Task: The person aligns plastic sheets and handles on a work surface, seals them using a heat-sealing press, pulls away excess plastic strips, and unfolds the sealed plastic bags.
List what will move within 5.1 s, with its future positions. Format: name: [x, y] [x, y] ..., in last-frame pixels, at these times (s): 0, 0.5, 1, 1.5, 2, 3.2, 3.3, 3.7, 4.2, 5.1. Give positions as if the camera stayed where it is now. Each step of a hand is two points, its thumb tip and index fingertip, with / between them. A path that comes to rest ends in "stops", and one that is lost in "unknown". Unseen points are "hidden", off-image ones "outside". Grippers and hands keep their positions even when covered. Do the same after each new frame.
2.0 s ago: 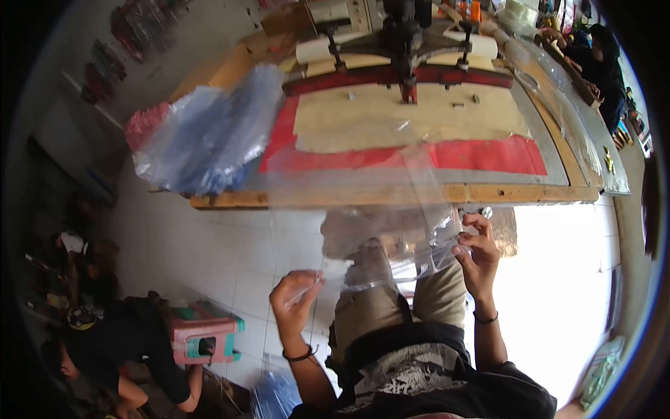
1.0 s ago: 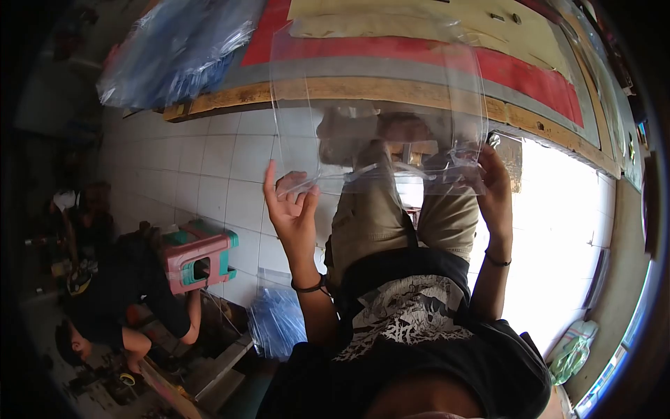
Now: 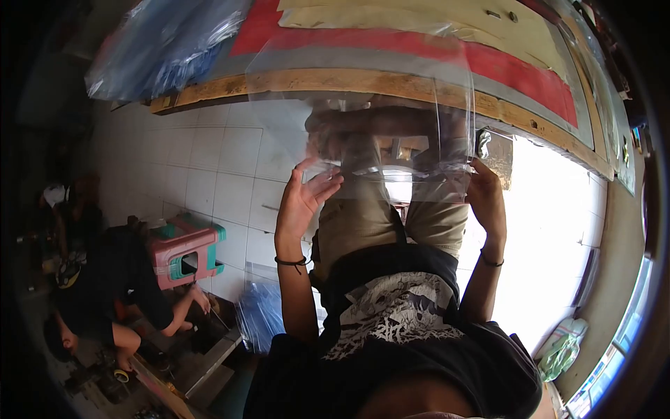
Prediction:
clear plastic bag with handles: [372, 113] [373, 128] [376, 130] [375, 128] [376, 124] [436, 93] [463, 105] [431, 128] [423, 192] [423, 100]
left hand: [293, 170]/[313, 158] [315, 205]/[305, 186] [322, 200]/[308, 191] [326, 200]/[309, 189] [327, 201]/[317, 184] outside [165, 364]/[178, 343] [358, 163]/[314, 112] [220, 334]/[203, 159] [185, 74]/[172, 47]
right hand: [458, 177]/[455, 166] [461, 190]/[459, 177] [469, 180]/[471, 143] [456, 177]/[463, 154] [462, 180]/[479, 149] [531, 178]/[546, 161] [530, 186]/[549, 168] [520, 197]/[530, 163] [554, 220]/[573, 159] [574, 54]/[552, 15]

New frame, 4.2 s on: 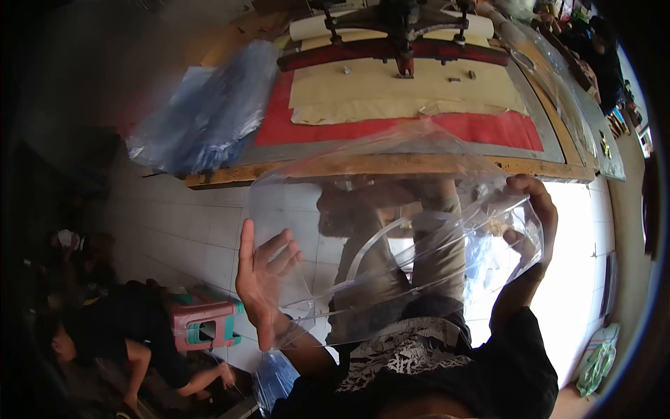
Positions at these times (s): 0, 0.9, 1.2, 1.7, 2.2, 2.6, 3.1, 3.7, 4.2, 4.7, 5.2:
clear plastic bag with handles: [393, 230] [384, 175] [408, 165] [407, 172] [413, 170] [408, 165] [409, 154] [413, 167] [413, 167] [410, 173] [405, 174]
left hand: [255, 351]/[246, 224] [241, 164]/[227, 142] [330, 126]/[301, 98] [332, 146]/[347, 131] [359, 127]/[355, 117] [379, 135]/[375, 106] stops
right hand: [503, 229]/[510, 179] [480, 106]/[470, 79] [475, 126]/[477, 104] [467, 130]/[465, 106] [464, 131]/[460, 113] [407, 133]/[408, 106] [441, 122]/[452, 85] [437, 127]/[456, 84] [437, 140]/[445, 99] [434, 142]/[445, 99] [429, 130]/[431, 98]

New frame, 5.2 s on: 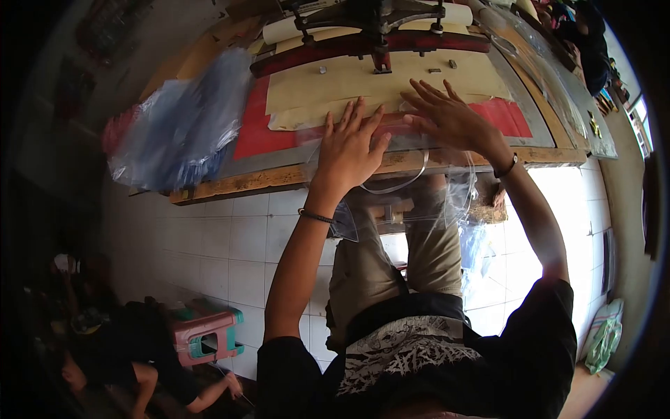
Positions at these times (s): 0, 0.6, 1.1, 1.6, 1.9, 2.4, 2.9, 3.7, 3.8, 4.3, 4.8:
clear plastic bag with handles: [389, 173] [391, 170] [393, 168] [388, 161] [391, 171] [390, 174] [362, 175] [377, 178] [379, 189] [396, 200] [386, 118]
left hand: [386, 137]/[379, 107] [368, 129]/[353, 104] [355, 134]/[344, 106] [354, 134]/[342, 104] [355, 136]/[352, 109] [367, 128]/[368, 104] [308, 142]/[275, 125] [291, 187]/[287, 167] [278, 194]/[288, 184] [249, 167]/[271, 166] [198, 82]/[232, 71]
right hand: [411, 125]/[411, 92] [406, 123]/[400, 96] [413, 128]/[413, 94] [418, 129]/[426, 91] [419, 131]/[426, 92] [396, 139]/[389, 106] [442, 115]/[442, 100] [474, 102]/[457, 105] [489, 109]/[472, 127] [518, 160]/[481, 165] [540, 45]/[494, 35]

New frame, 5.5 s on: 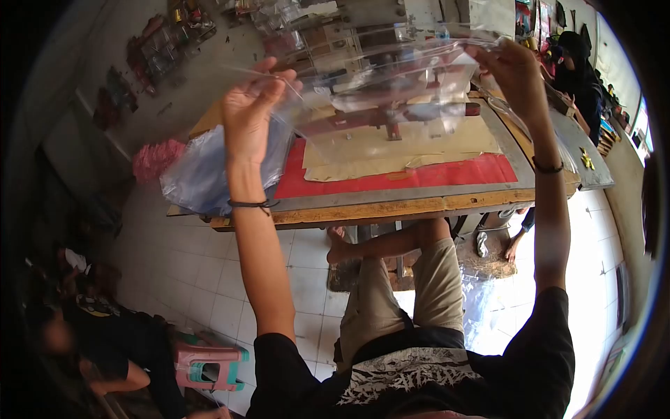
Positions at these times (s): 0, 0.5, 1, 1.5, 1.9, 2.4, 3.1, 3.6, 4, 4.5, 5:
clear plastic bag with handles: [372, 94] [408, 198] [415, 240] [417, 232] [415, 234] [437, 225] [468, 227] [484, 216] [487, 213] [492, 189] [493, 165]
left hand: [279, 82]/[277, 67] [366, 261]/[367, 255] [350, 277]/[352, 258] [376, 269]/[374, 251] [379, 269]/[379, 258] [394, 256]/[390, 237] [428, 243]/[428, 223] [441, 231]/[442, 203] [450, 193]/[446, 168] [460, 161]/[460, 142] [455, 147]/[452, 132]
right hand: [470, 55]/[470, 49] [474, 240]/[482, 218] [474, 247]/[473, 232] [471, 251]/[476, 232] [469, 255]/[467, 243] [489, 244]/[497, 225] [510, 247]/[522, 231] [519, 244]/[534, 228] [536, 223]/[555, 205] [537, 208]/[550, 196] [542, 175]/[550, 166]

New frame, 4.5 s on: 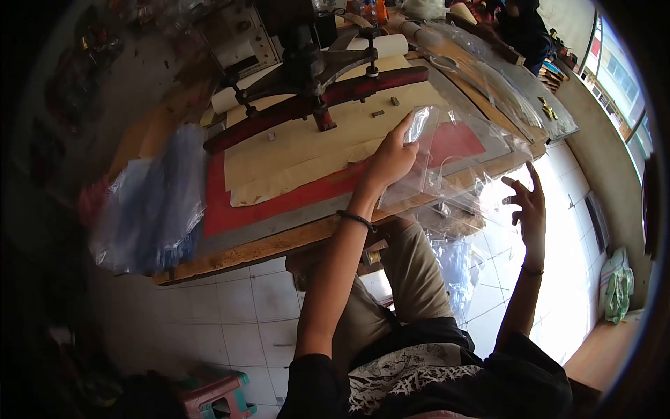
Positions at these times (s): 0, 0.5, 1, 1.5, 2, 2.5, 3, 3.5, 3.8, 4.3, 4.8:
clear plastic bag with handles: [461, 170] [457, 140] [446, 138] [429, 139] [408, 148] [348, 148] [337, 151] [334, 148] stops
left hand: [416, 143]/[412, 117] [406, 125]/[398, 105] [399, 124]/[392, 102] [375, 128]/[377, 115] [354, 145]/[349, 132] [293, 152]/[284, 144] [283, 159]/[265, 143] [275, 149]/[265, 134] [272, 145]/[271, 136] [284, 159]/[287, 145] [282, 143]/[269, 134]
right hand: [517, 185]/[527, 165] [520, 146]/[524, 131] [510, 139]/[512, 121] [481, 123]/[482, 107] [457, 114]/[454, 97] [394, 107]/[393, 93] [387, 112]/[386, 100] [394, 129]/[385, 109] [403, 129]/[396, 110] [407, 138]/[423, 121] [395, 115]/[406, 109]

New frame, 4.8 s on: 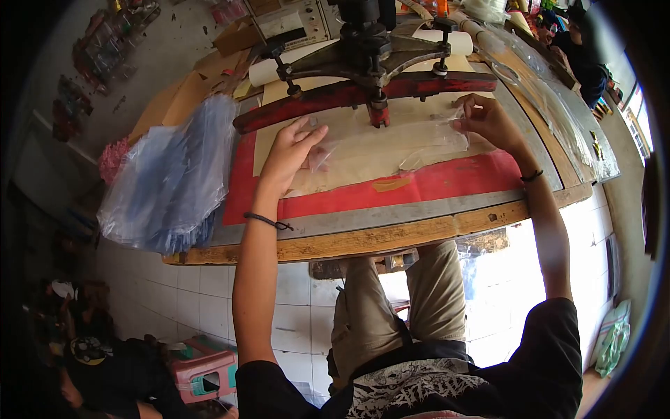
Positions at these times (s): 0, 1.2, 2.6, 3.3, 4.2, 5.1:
left hand: [326, 133]/[311, 119] [331, 141]/[320, 131] [346, 146]/[338, 118] [367, 155]/[356, 119] [238, 77]/[243, 82] [312, 84]/[310, 87]
right hand: [458, 124]/[470, 120] [456, 132]/[456, 121] [452, 111]/[451, 96] [444, 120]/[443, 104] [501, 55]/[496, 59] [421, 60]/[419, 61]

